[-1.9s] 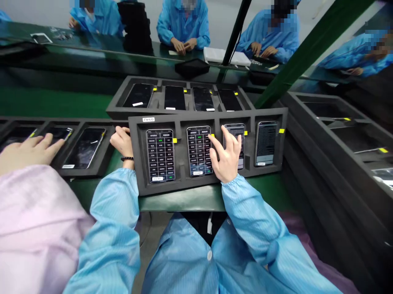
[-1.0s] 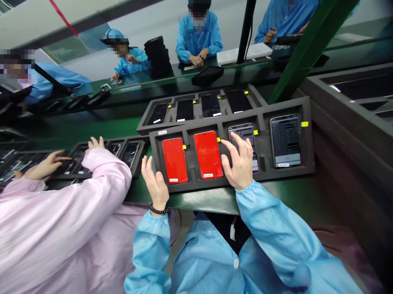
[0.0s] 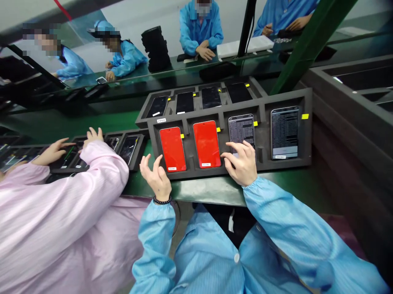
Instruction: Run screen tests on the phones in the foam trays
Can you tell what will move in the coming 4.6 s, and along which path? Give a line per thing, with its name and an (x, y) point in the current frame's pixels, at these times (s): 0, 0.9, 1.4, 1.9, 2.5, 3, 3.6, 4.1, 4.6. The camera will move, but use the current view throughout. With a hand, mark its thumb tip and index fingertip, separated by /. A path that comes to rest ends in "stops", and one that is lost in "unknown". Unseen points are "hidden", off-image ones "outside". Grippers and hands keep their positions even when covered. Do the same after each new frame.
smartphone with yellow tab: (207, 144) (207, 144) (207, 144) (207, 144) (207, 144) (207, 144) (207, 144) (209, 149) (239, 220)
left hand: (159, 167)/(161, 155) (169, 182)/(171, 168) (172, 185)/(163, 168) stops
right hand: (225, 157)/(220, 156) (211, 172)/(202, 165) (209, 173)/(201, 164) (210, 173)/(200, 164) (211, 172)/(200, 161) (211, 173)/(201, 160) (221, 164)/(215, 149) (252, 160)/(247, 148) (258, 189)/(263, 207)

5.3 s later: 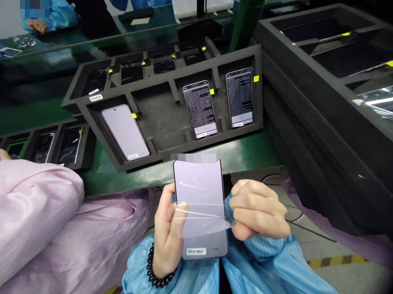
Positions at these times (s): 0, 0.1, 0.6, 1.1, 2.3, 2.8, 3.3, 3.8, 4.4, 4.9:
smartphone with yellow tab: (200, 208) (200, 208) (212, 195) (213, 202) (210, 201) (208, 195) (206, 196) (141, 129) (163, 122) (163, 122)
left hand: (183, 200)/(186, 189) (183, 199)/(185, 188) (201, 186)/(200, 181) (195, 192)/(197, 184) (195, 191)/(198, 179) (194, 189)/(195, 179) (192, 191)/(193, 181) (136, 136)/(131, 126) (117, 123)/(123, 114) (98, 124)/(96, 116)
right hand: (233, 232)/(229, 222) (234, 233)/(229, 223) (205, 158)/(209, 168) (222, 156)/(195, 158) (202, 154)/(190, 152) (211, 164)/(203, 182) (188, 280)/(196, 293) (235, 162)/(228, 172) (222, 153)/(217, 160) (221, 152)/(217, 160)

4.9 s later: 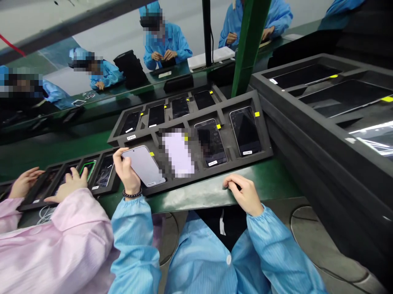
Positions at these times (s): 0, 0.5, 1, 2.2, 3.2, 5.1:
smartphone with yellow tab: (143, 166) (170, 190) (210, 224) (221, 231) (222, 240) (177, 196)
left hand: (129, 157)/(128, 150) (157, 187)/(162, 179) (191, 216)/(191, 205) (212, 233)/(215, 219) (206, 222)/(216, 203) (169, 198)/(172, 190)
right hand: (230, 181)/(226, 188) (222, 184)/(217, 185) (225, 236)/(227, 238) (218, 219)/(223, 225) (229, 186)/(206, 186) (238, 171)/(227, 159)

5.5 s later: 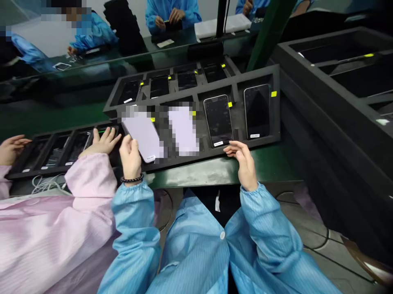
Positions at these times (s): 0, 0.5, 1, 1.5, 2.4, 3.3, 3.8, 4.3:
smartphone with yellow tab: (142, 136) (152, 138) stops
left hand: (139, 135)/(139, 132) (135, 156)/(126, 147) (150, 156)/(137, 147) (153, 157)/(136, 147) (146, 157)/(136, 147) (146, 156)/(137, 148) (149, 156)/(136, 148) (152, 156)/(136, 148)
right hand: (237, 150)/(229, 143) (222, 152)/(216, 142) (188, 161)/(181, 149) (188, 162)/(180, 150) (189, 161)/(181, 147) (190, 160)/(181, 145) (190, 160)/(180, 146) (190, 160)/(180, 148)

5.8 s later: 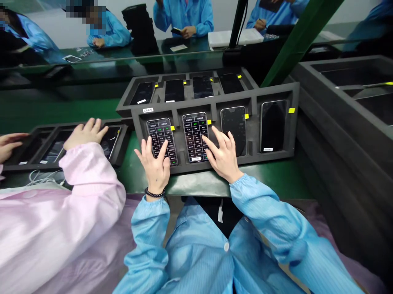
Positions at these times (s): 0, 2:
black foam tray labeled 0942: (215, 132) (163, 86)
smartphone with yellow tab: (162, 141) (108, 79)
smartphone with yellow tab: (196, 137) (143, 81)
left hand: (168, 157)/(167, 142) (114, 99)/(83, 88)
right hand: (208, 149)/(202, 136) (233, 115)/(240, 104)

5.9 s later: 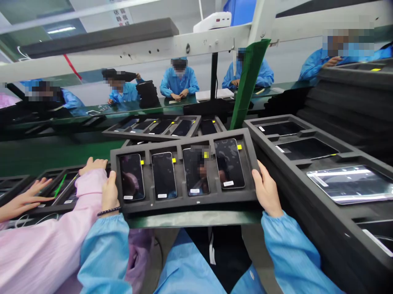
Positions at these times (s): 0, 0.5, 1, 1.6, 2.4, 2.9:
smartphone with yellow tab: (127, 125) (127, 125) (126, 122) (116, 133) (127, 134) (127, 134)
smartphone with yellow tab: (144, 126) (144, 126) (144, 124) (137, 131) (145, 131) (145, 131)
black foam tray of four phones: (183, 172) (188, 164) (189, 164) (189, 161) (184, 162) (184, 162)
right hand: (254, 169)/(253, 158) (248, 163)/(247, 158) (248, 151)/(245, 157) (247, 151)/(243, 157) (224, 162)/(237, 151) (219, 162)/(236, 151)

